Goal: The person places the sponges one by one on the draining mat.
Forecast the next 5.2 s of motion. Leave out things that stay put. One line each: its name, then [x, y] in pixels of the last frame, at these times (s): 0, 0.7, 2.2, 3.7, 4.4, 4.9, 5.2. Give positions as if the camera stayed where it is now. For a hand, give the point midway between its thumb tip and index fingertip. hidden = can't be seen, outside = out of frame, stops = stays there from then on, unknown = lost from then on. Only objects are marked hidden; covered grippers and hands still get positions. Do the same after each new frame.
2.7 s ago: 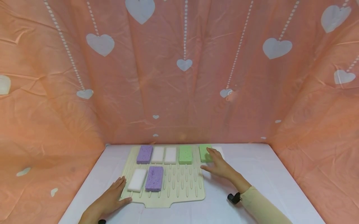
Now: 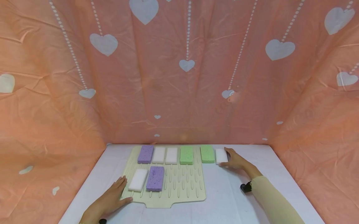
white sponge: [222, 156] [221, 158] [198, 169] [175, 177] [171, 178] stops
right hand: [220, 157] [220, 158] [197, 170] [174, 176] [170, 177] [171, 177] [175, 174]

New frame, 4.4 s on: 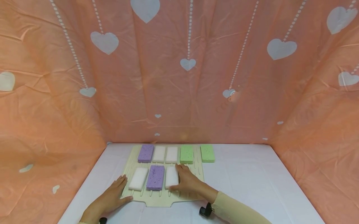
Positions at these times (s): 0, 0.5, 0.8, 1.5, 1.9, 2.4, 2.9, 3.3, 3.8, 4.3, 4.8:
right hand: [170, 176] [171, 176] [175, 173] [191, 163] [197, 159] [202, 155] [204, 153] [203, 151] [203, 151] [205, 153] [207, 153]

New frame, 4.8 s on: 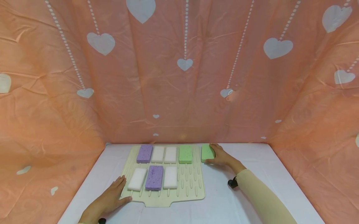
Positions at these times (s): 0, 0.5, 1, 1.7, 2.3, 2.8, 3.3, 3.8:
green sponge: [208, 153] [209, 155] [207, 158] [199, 166] [191, 175] [187, 177] stops
left hand: [127, 190] [127, 190] [127, 190] [127, 189] [127, 189] [127, 189] [127, 189] [124, 181]
right hand: [205, 153] [207, 154] [205, 157] [197, 166] [189, 174] [185, 177] [186, 176] [204, 168]

